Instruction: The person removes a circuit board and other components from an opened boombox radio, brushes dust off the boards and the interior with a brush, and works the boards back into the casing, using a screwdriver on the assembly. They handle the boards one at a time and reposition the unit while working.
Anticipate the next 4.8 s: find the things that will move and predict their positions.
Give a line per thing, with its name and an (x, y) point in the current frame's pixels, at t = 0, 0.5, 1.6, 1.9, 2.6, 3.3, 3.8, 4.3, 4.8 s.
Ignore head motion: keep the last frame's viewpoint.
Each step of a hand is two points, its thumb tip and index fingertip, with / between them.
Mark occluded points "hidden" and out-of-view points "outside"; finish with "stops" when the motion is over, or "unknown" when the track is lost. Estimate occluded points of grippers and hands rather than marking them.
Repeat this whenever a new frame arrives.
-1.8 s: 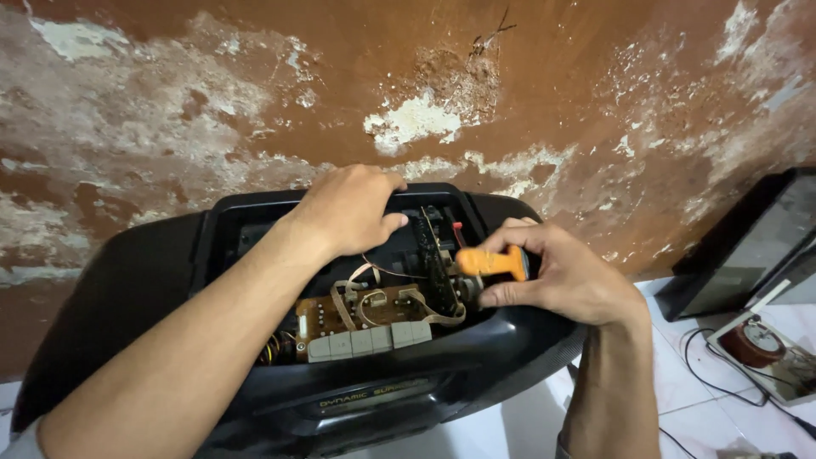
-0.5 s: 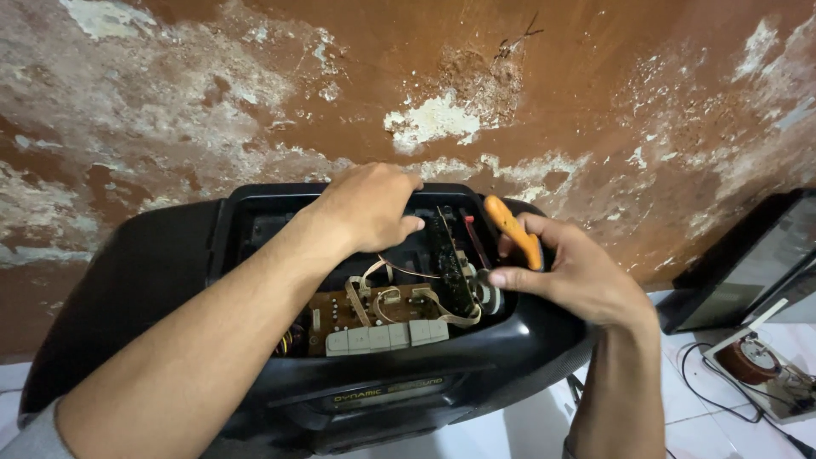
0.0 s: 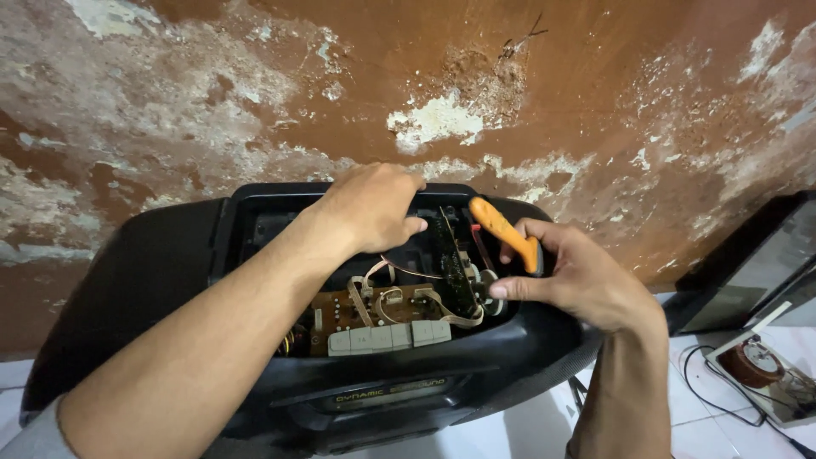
black boombox radio: (328, 321) (323, 319) (325, 315) (328, 316) (331, 313) (339, 310) (367, 299) (380, 283) (368, 289)
orange-handled paintbrush: (513, 240) (501, 247) (514, 232) (514, 239) (514, 231) (517, 230) (534, 219) (595, 255) (575, 224)
left hand: (415, 223)/(415, 190) (413, 219)/(416, 188) (426, 224)/(408, 201) (422, 224)/(415, 184) (405, 204)/(398, 158) (402, 216)/(398, 178) (379, 193)/(390, 185) unknown
right hand: (490, 298)/(509, 270) (493, 301)/(500, 272) (493, 285)/(507, 266) (501, 312)/(507, 268) (494, 284)/(507, 268) (497, 283)/(506, 267) (515, 244)/(526, 250) (564, 267)/(568, 266) (571, 240)/(584, 270)

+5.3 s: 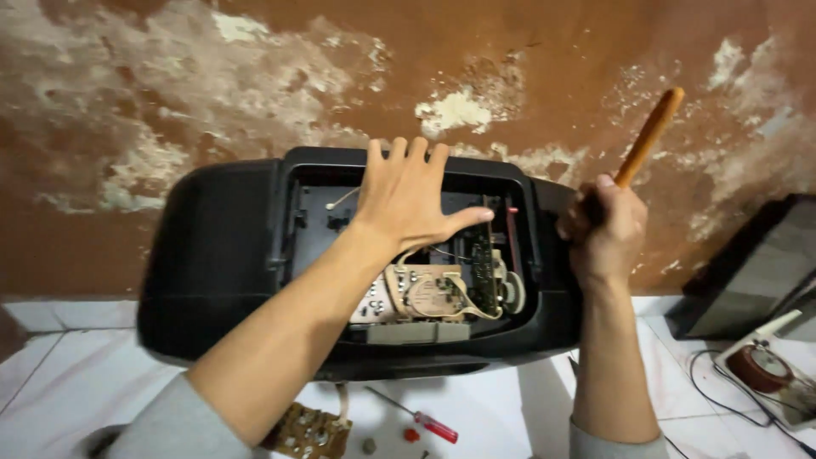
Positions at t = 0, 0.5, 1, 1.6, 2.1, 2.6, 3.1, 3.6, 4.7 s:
orange-handled paintbrush: (636, 156) (646, 166) (644, 165) (647, 156) (642, 166) (643, 158) (662, 160) (664, 166) (674, 162)
left hand: (485, 210)/(435, 153) (500, 231)/(487, 155) (490, 227)/(485, 160) (520, 247)/(526, 200) (528, 293)/(523, 257) (511, 216)/(520, 196) (511, 229)/(507, 186) (506, 209)/(491, 187) (470, 199)/(484, 194)
right hand: (611, 172)/(590, 197) (610, 193)/(593, 206) (611, 192)/(594, 201) (614, 186)/(594, 198) (617, 188)/(597, 198) (612, 188)/(591, 197) (628, 189)/(606, 199) (631, 193)/(603, 210) (638, 191)/(603, 208)

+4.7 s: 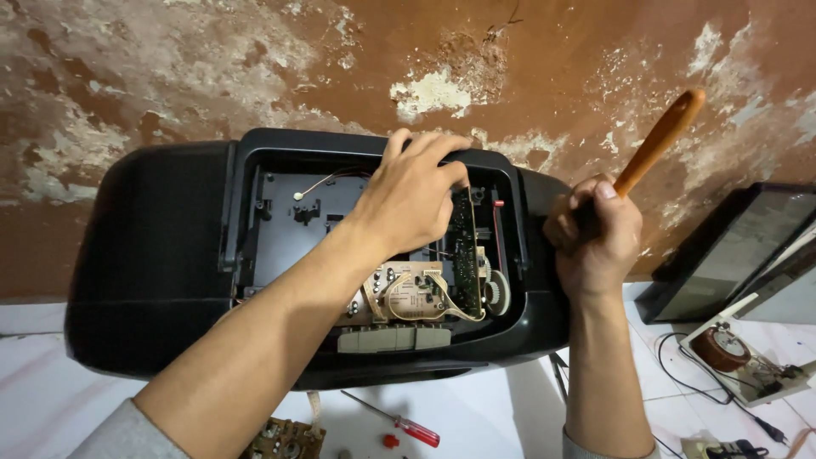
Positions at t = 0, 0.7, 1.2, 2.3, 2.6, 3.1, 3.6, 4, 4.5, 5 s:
orange-handled paintbrush: (646, 156) (634, 156) (630, 165) (628, 172) (626, 170) (628, 170) (642, 162) (636, 154) (652, 147) (670, 154)
left hand: (444, 192)/(459, 187) (457, 234)/(461, 189) (454, 240)/(458, 190) (460, 232)/(458, 188) (460, 232)/(455, 188) (457, 229)/(455, 187) (447, 227)/(479, 171) (439, 225)/(490, 176) (441, 225)/(490, 165) (448, 216)/(464, 183)
right hand: (612, 185)/(577, 201) (598, 186)/(577, 203) (596, 194)/(576, 209) (598, 196)/(574, 216) (597, 196)/(575, 213) (597, 195)/(575, 213) (608, 193)/(588, 203) (596, 185)/(579, 192) (597, 180)/(577, 190) (607, 180)/(586, 197)

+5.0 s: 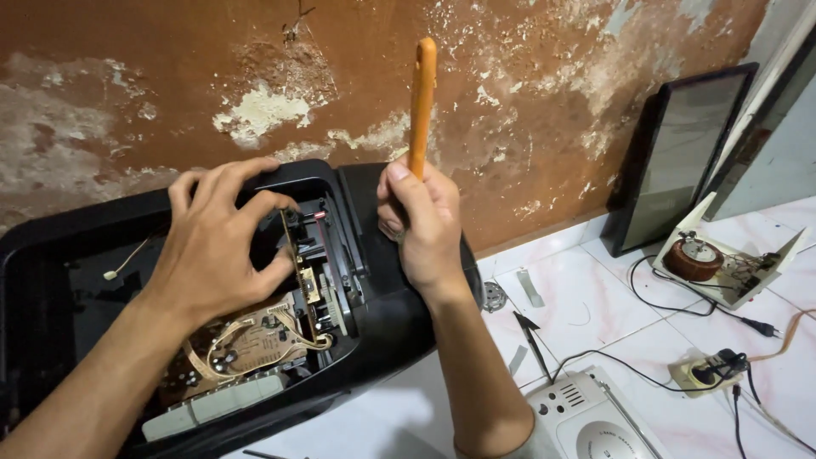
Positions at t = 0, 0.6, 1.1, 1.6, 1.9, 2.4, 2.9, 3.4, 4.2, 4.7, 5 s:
black boombox radio: (210, 312) (154, 342) (182, 344) (181, 343) (185, 346) (178, 344) (196, 329) (204, 334) (180, 341) (202, 329) (206, 322)
orange-handled paintbrush: (420, 130) (416, 135) (372, 124) (357, 128) (306, 164) (338, 277) outside outside stops
red-handled screwdriver: (261, 454) (261, 454) (261, 454) (261, 454) (261, 454) (261, 454) (261, 454) outside (367, 178) (331, 193) (330, 191)
left hand: (282, 253)/(288, 213) (264, 226)/(267, 219) (278, 239)/(269, 214) (285, 236)/(272, 220) (279, 237)/(269, 220) (249, 224)/(249, 229) (273, 231)/(264, 236) (285, 227)/(270, 227) (277, 234)/(274, 218) stops
right hand: (399, 171)/(388, 195) (402, 173)/(389, 193) (376, 152)/(374, 192) (360, 159)/(362, 198) (332, 190)/(336, 205) (380, 310)/(378, 299) outside outside (351, 192)/(357, 173) (319, 208)/(325, 200) (323, 209)/(328, 193)

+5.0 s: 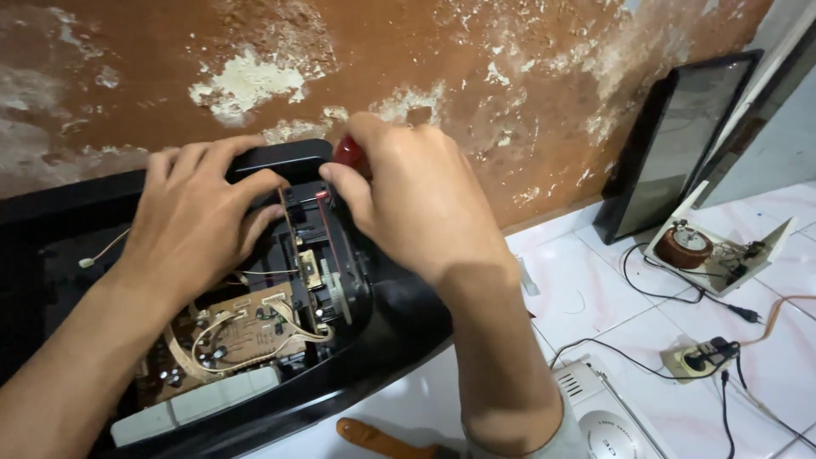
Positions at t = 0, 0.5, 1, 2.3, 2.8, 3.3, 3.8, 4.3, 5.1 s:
black boombox radio: (198, 303) (200, 303) (193, 308) (171, 319) (182, 312) (175, 322) (198, 306) (206, 305) (204, 304)
red-handled screwdriver: (344, 156) (358, 151) (346, 159) (315, 173) (335, 183) (334, 183) (346, 162) (351, 160) (345, 151)
right hand: (340, 175)/(345, 156) (347, 172)/(355, 155) (337, 178)/(351, 167) (314, 187)/(318, 172) (344, 191)/(341, 178) (317, 180)/(341, 178) (315, 169)/(340, 166) (335, 175)/(350, 161) (328, 156)/(339, 155)

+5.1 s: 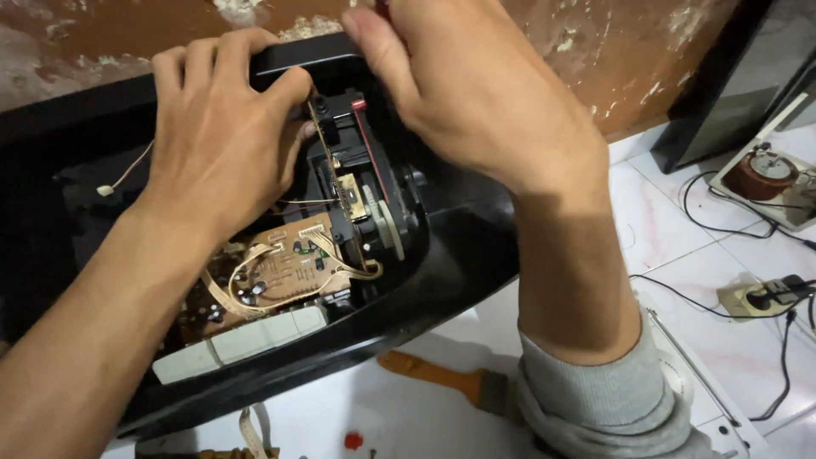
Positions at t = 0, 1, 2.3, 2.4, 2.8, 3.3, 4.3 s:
black boombox radio: (223, 229) (193, 243) (187, 247) (189, 251) (196, 243) (190, 253) (224, 255)
red-handled screwdriver: (380, 13) (383, 18) (362, 27) (360, 24) (379, 34) (385, 14) (410, 65)
left hand: (303, 120)/(288, 97) (304, 120)/(295, 94) (308, 131)/(298, 108) (307, 131)/(298, 108) (309, 130)/(300, 102) (306, 132)/(303, 97) (297, 123)/(305, 106)
right hand: (357, 23)/(370, 25) (350, 29)/(384, 31) (348, 51)/(367, 20) (341, 35)/(367, 25) (358, 52)/(385, 55) (349, 5)/(404, 44) (394, 76)/(430, 72)

